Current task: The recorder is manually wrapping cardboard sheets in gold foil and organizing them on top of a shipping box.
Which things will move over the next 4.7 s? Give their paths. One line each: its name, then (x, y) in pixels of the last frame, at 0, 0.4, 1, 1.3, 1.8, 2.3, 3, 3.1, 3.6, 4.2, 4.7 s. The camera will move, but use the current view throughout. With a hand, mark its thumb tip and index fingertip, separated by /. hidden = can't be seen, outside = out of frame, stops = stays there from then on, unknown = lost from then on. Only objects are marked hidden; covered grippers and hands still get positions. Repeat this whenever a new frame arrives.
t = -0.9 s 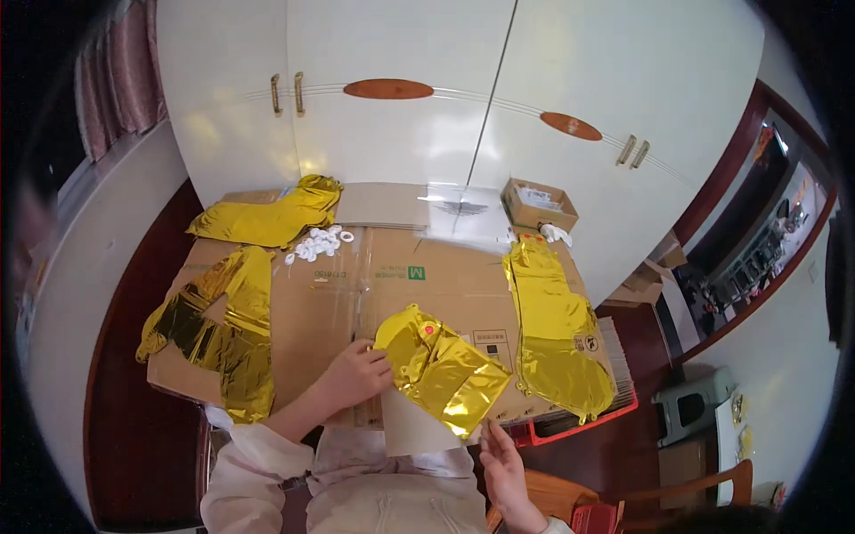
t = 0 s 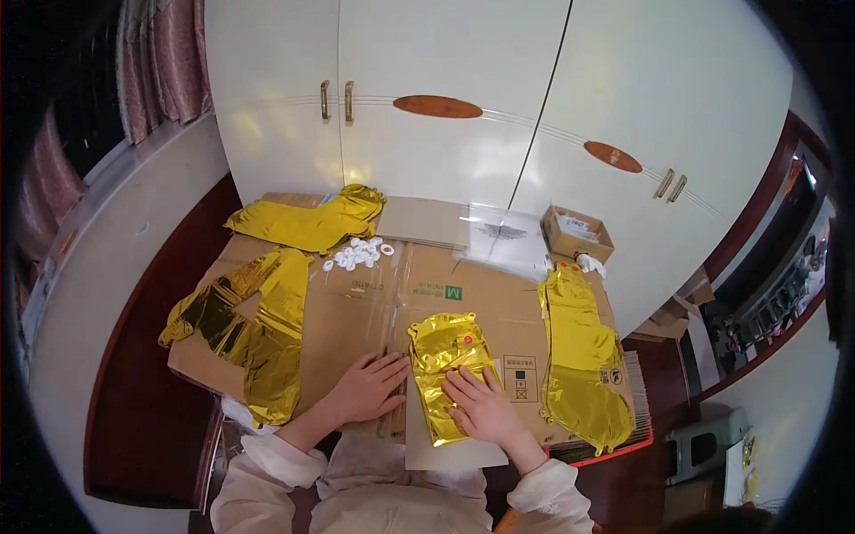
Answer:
left hand: (403, 398)/(407, 367) (404, 400)/(411, 369) (408, 362)/(411, 356) (413, 363)/(411, 359) (410, 363)/(408, 357) (412, 357)/(409, 350) (398, 404)/(413, 387) (398, 402)/(413, 384) (401, 389)/(413, 362) (391, 412)/(416, 389) (395, 405)/(418, 377)

